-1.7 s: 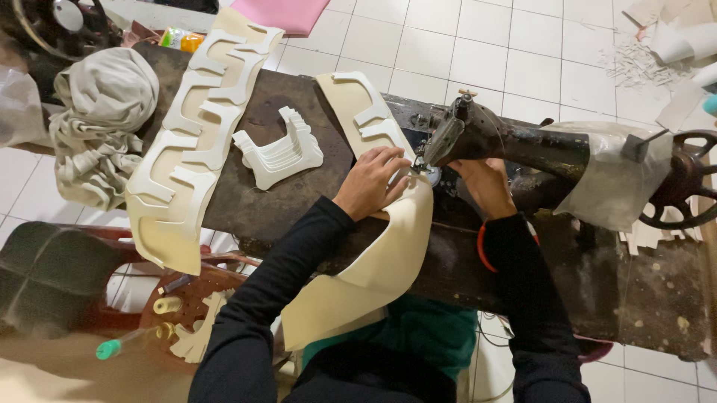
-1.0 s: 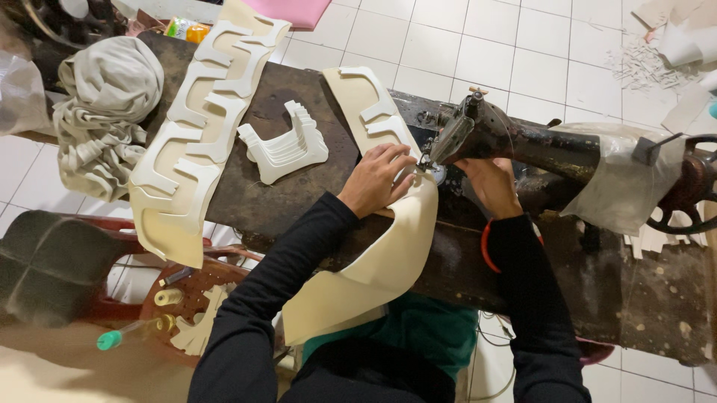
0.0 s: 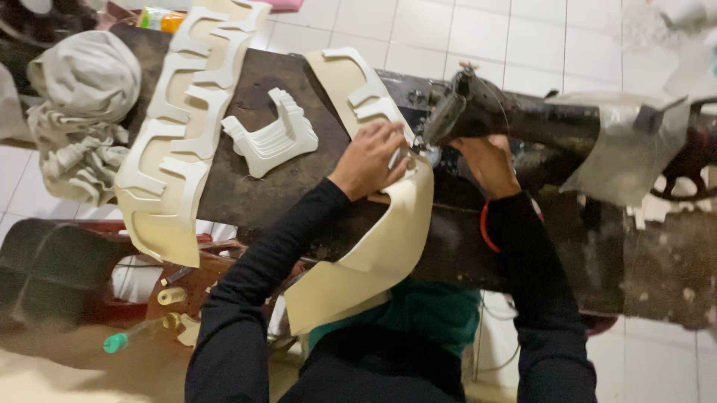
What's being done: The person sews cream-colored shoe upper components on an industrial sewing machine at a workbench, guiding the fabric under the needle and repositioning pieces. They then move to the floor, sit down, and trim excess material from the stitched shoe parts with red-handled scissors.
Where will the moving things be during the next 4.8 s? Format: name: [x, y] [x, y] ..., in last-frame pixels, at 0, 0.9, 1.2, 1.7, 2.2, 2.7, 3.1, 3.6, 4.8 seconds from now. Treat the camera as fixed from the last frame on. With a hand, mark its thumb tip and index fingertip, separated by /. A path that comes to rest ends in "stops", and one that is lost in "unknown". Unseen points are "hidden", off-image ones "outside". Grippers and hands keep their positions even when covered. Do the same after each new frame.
long cream fabric strip: [408, 197] [412, 194] [411, 196] [414, 196] [411, 195] [407, 195] [392, 197] [391, 197] [391, 226]
left hand: [406, 161]/[401, 141] [409, 163]/[410, 136] [408, 162]/[409, 135] [407, 167]/[410, 139] [405, 162]/[410, 137] [403, 156]/[398, 137] [401, 146]/[408, 132] [394, 146]/[384, 120] [404, 172]/[412, 162]
right hand: [468, 127]/[453, 111] [457, 156]/[446, 147] [454, 151]/[446, 144] [456, 131]/[468, 95] [456, 140]/[452, 128] [448, 137]/[446, 125] [452, 145]/[453, 152] [470, 214]/[472, 194] [401, 269]/[421, 218]

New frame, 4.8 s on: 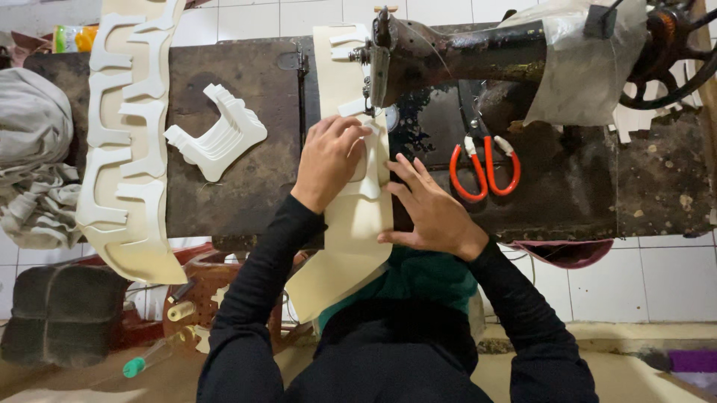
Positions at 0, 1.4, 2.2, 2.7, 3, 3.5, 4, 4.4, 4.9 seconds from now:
long cream fabric strip: [358, 201] [355, 180] [353, 184] [327, 183] [311, 168] [308, 172] [307, 170] [305, 172] [315, 163]
white U-shaped shoe piece: [370, 162] [367, 136] [364, 138] [355, 133] [346, 124] [344, 123] [345, 124] [343, 122] hidden
left hand: [360, 143]/[366, 130] [377, 140]/[370, 127] [376, 141]/[370, 127] [365, 139]/[365, 127] [354, 137]/[353, 125] [352, 131]/[355, 122] [351, 136]/[350, 127] [349, 139]/[350, 126] [353, 137]/[357, 123]

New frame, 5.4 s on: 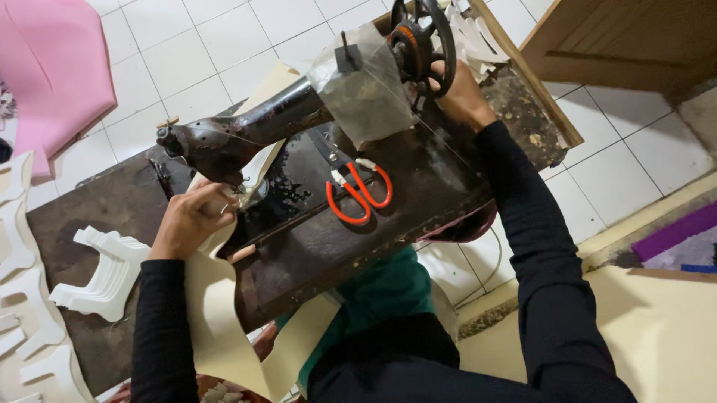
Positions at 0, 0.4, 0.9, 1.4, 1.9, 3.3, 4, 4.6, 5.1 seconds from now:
long cream fabric strip: [211, 274] [209, 270] [213, 267] [211, 267] [209, 266] [268, 254] [269, 267] [275, 266] [275, 260]
white U-shaped shoe piece: hidden hidden hidden [217, 211] [216, 212] [251, 212] [252, 216] [252, 217] [252, 211]
left hand: [232, 216]/[231, 194] [232, 215]/[229, 197] [236, 216]/[231, 202] [232, 213]/[227, 208] [231, 212]/[225, 207] [263, 219]/[243, 204] [269, 236]/[262, 215] [268, 237]/[250, 213] [265, 234]/[246, 209]
right hand: [420, 81]/[421, 77] [419, 81]/[421, 85] [469, 85]/[463, 73] [269, 149]/[263, 138] [278, 162]/[274, 156] [263, 203]/[261, 178] [302, 295]/[290, 266] [266, 207]/[254, 196] [271, 200]/[256, 195]

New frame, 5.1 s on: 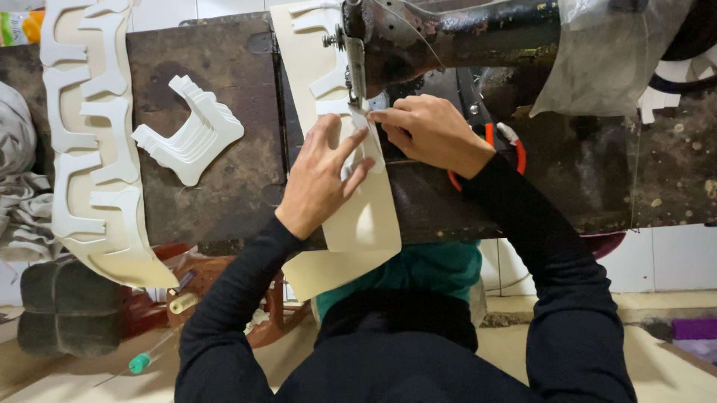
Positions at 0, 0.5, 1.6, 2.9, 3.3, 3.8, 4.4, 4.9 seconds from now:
long cream fabric strip: [367, 195] [347, 185] [329, 168] [375, 166] [379, 164] [376, 164] [349, 167] [346, 161]
white U-shaped shoe piece: [365, 132] [359, 121] [347, 93] [332, 81] [332, 78] [332, 76] [345, 71] [340, 90]
black sewing machine handwheel: [686, 34] [686, 34] [686, 34] [686, 34] [686, 34] [686, 34] [689, 20] [709, 20]
left hand: [369, 163]/[363, 129] [355, 149]/[350, 113] [339, 113]/[346, 96] [348, 126]/[339, 109] [347, 127]/[341, 109] [343, 127]/[340, 111] [338, 102]/[341, 84] [303, 128]/[293, 102]
right hand: [388, 129]/[374, 116] [387, 128]/[375, 115] [397, 74]/[396, 72] [397, 81]/[393, 88] [393, 81]/[385, 66] [488, 97]/[483, 83] outside [422, 114]/[423, 102]

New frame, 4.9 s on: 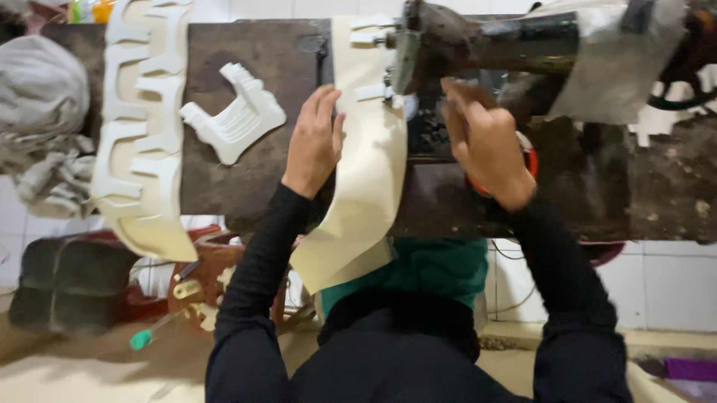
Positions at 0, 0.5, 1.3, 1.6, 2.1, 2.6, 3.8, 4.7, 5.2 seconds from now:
long cream fabric strip: [372, 154] [371, 152] [372, 192] [373, 192] [380, 192] [367, 175] [333, 161] [325, 159] [339, 167]
white U-shaped shoe piece: hidden [234, 114] [389, 147] [395, 146] [398, 142] [386, 125] [369, 114] [364, 113] [367, 124]
left hand: [340, 118]/[334, 93] [252, 126]/[239, 123] [381, 134]/[388, 124] [379, 133]/[391, 118] [404, 137]/[389, 114] [391, 131]/[388, 115] [372, 128]/[376, 113] [368, 127]/[373, 115] [382, 129]/[377, 113]
right hand: [451, 112]/[452, 102] [415, 102]/[422, 80] [394, 237]/[398, 179] [393, 239]/[403, 184] [399, 233]/[403, 182] unknown

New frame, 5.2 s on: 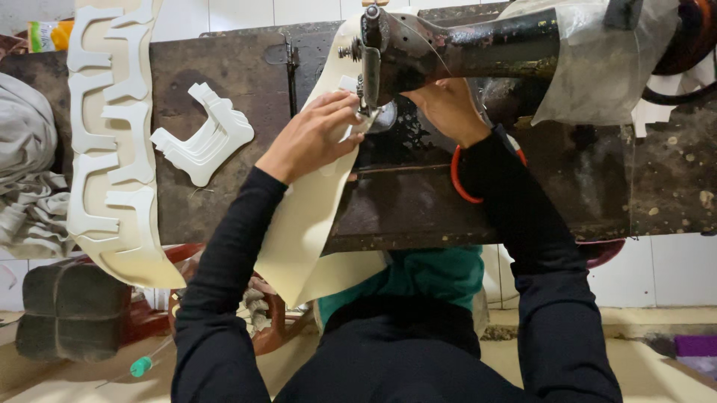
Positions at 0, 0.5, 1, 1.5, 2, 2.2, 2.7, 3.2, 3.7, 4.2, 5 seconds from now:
long cream fabric strip: [323, 179] [364, 192] [369, 200] [375, 201] [368, 194] [354, 187] [347, 180] [341, 176] [329, 166] [366, 172] [394, 167]
white U-shaped shoe piece: [350, 83] [343, 96] [344, 94] [344, 95] [346, 83] [348, 75] [346, 70] [347, 57] [343, 54] [338, 51] [333, 51]
white U-shaped shoe piece: [345, 137] [366, 145] [376, 147] [377, 146] [375, 139] [371, 132] [366, 122] [363, 116] [351, 93] [349, 89] [345, 89]
left hand: [361, 141]/[354, 124] [376, 149]/[365, 125] [380, 164]/[381, 134] [376, 172]/[365, 140] [371, 163]/[364, 130] [365, 157]/[362, 124] [358, 136]/[347, 110] [352, 126]/[356, 106] [348, 110]/[356, 101] [347, 128]/[347, 112] [355, 133]/[349, 122]
right hand: [408, 83]/[400, 77] [410, 100]/[418, 111] [370, 218]/[401, 140] [393, 154]/[388, 127] [394, 137]/[383, 123] [393, 137]/[382, 124] [393, 136]/[379, 123] [395, 127]/[387, 116] [409, 90]/[419, 108] [403, 92]/[410, 110] [403, 90]/[393, 79]

